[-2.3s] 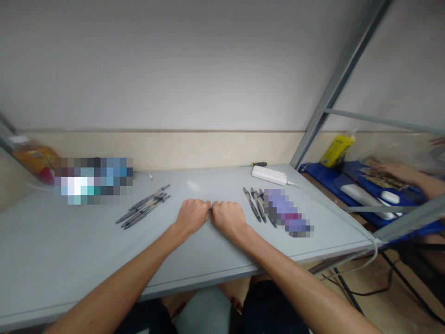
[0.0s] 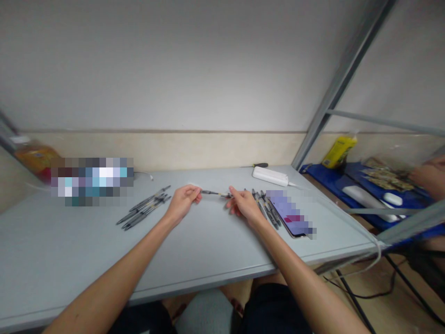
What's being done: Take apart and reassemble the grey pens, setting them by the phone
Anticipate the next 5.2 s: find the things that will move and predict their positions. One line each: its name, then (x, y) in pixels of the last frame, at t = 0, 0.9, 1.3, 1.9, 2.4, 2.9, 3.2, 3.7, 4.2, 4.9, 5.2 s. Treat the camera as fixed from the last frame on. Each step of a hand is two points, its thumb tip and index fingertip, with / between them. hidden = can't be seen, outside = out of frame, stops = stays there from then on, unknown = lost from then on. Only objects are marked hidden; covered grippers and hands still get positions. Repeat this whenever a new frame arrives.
left hand: (203, 189)/(202, 191) (201, 188)/(200, 194) (197, 185)/(196, 193) (194, 184)/(193, 192) (194, 184)/(194, 192) (195, 185)/(195, 193) (200, 188)/(199, 195) stops
right hand: (229, 188)/(225, 200) (228, 192)/(227, 188) (237, 190)/(236, 186) (239, 191)/(236, 187) (239, 190)/(236, 186) (238, 191)/(235, 186) (229, 194)/(225, 191) (230, 191)/(227, 206) (230, 193)/(228, 195) (232, 193)/(232, 209) (228, 199)/(227, 194)

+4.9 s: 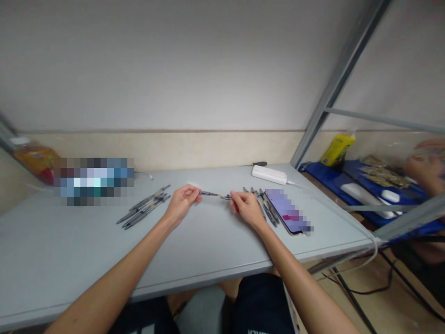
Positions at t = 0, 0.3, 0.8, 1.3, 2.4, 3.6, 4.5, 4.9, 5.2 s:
grey retractable pen: (218, 196) (217, 195) (218, 193) (218, 196) (217, 198) (218, 200) (246, 186) stops
left hand: (201, 191)/(200, 192) (201, 190)/(199, 192) (204, 191)/(202, 193) (204, 193)/(202, 196) (206, 193)/(204, 197) (205, 192)/(204, 197) (203, 191)/(202, 196) (206, 200)/(205, 205) (206, 201)/(205, 205)
right hand: (230, 191)/(231, 207) (226, 197)/(226, 192) (229, 193)/(227, 191) (229, 196)/(226, 197) (226, 197)/(222, 198) (221, 203)/(218, 200) (252, 155)/(252, 171) stops

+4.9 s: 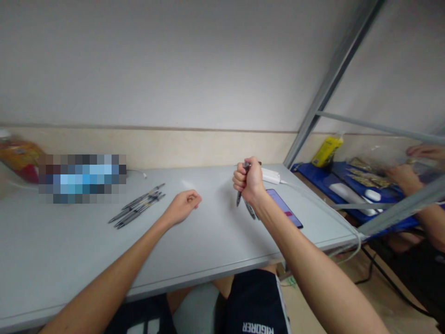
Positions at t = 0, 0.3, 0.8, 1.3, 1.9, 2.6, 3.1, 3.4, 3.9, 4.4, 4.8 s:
grey retractable pen: (242, 185) (242, 185) (241, 187) (241, 188) (237, 188) hidden hidden hidden (249, 204) stops
grey retractable pen: (143, 197) (143, 197) (143, 197) (143, 197) (143, 197) (143, 197) (143, 197) (146, 197) (148, 197) (150, 194) (190, 192)
left hand: (202, 198)/(200, 203) (202, 199)/(201, 204) (202, 200)/(201, 204) (203, 201)/(201, 205) (205, 203)/(203, 206) (175, 190)/(170, 183) (158, 192)/(159, 187) (159, 190)/(160, 188) (160, 189)/(161, 187) (159, 184)/(159, 184) (198, 191)/(202, 185)
right hand: (246, 155)/(247, 171) (246, 157)/(247, 173) (245, 159)/(247, 173) (243, 161)/(246, 174) (238, 166)/(231, 174) (240, 194)/(239, 191) (237, 199)/(238, 194) (231, 202)/(231, 200) (224, 206)/(224, 206) (223, 206)/(223, 208) (220, 207)/(218, 194)

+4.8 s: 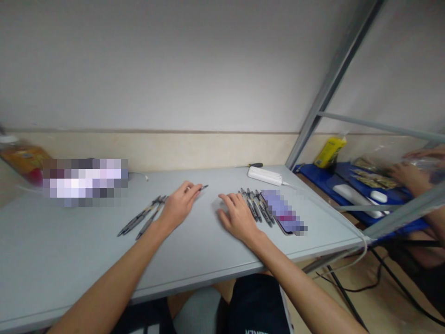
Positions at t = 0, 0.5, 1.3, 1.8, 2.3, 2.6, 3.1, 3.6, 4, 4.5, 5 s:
grey retractable pen: (190, 195) (210, 204) (208, 209) (205, 213) (212, 202) (212, 202) (216, 197) (213, 196) stops
left hand: (199, 194)/(203, 188) (213, 209)/(214, 200) (202, 206)/(202, 207) (202, 201)/(197, 209) (208, 203)/(205, 201) (206, 203)/(205, 208) (201, 196)/(203, 199) (195, 192)/(195, 201) stops
right hand: (221, 209)/(219, 196) (220, 208)/(221, 209) (215, 212)/(218, 213) (209, 214)/(213, 225) (218, 205)/(218, 208) (221, 205)/(218, 205) (231, 193)/(224, 198) (228, 193)/(226, 207) (228, 194)/(228, 207) (225, 200)/(226, 200) (228, 197)/(227, 193)

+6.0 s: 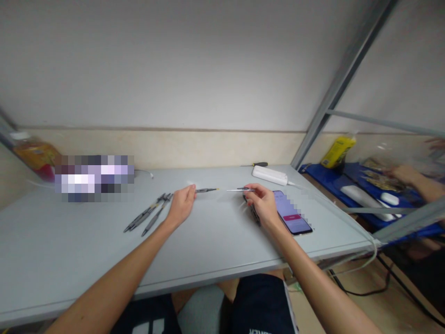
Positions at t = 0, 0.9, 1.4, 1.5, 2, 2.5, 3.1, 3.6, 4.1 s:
grey retractable pen: (222, 190) (222, 192) (220, 194) (220, 196) (219, 197) (220, 195) (222, 193) (222, 195) (219, 200)
left hand: (195, 186)/(194, 200) (198, 188)/(195, 202) (201, 190)/(197, 201) (202, 190)/(197, 202) (203, 189)/(203, 191) (205, 191)/(203, 192) (205, 190)/(204, 192) (205, 191)/(203, 193) (206, 192)/(203, 196)
right hand: (245, 191)/(244, 188) (241, 193)/(239, 189) (235, 197)/(233, 193) (234, 198)/(232, 194) (233, 196)/(229, 204) (235, 194)/(232, 196) (234, 198)/(232, 190) (231, 200)/(231, 191) (229, 203)/(225, 206)

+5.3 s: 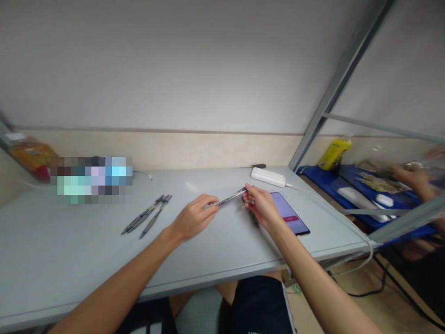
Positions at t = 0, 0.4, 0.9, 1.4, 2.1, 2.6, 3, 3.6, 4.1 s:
grey retractable pen: (229, 199) (247, 192) (245, 193) (247, 192) (248, 192) stops
left hand: (215, 212)/(220, 213) (209, 204)/(210, 204) (207, 203)/(208, 207) (206, 205)/(205, 210) stops
right hand: (244, 184)/(245, 191) (256, 160)/(249, 172) (251, 162)/(254, 177) (254, 160)/(255, 174) (256, 160)/(258, 175) (252, 166)/(256, 177) (255, 163)/(257, 177) (253, 165)/(256, 177) (251, 168)/(255, 178)

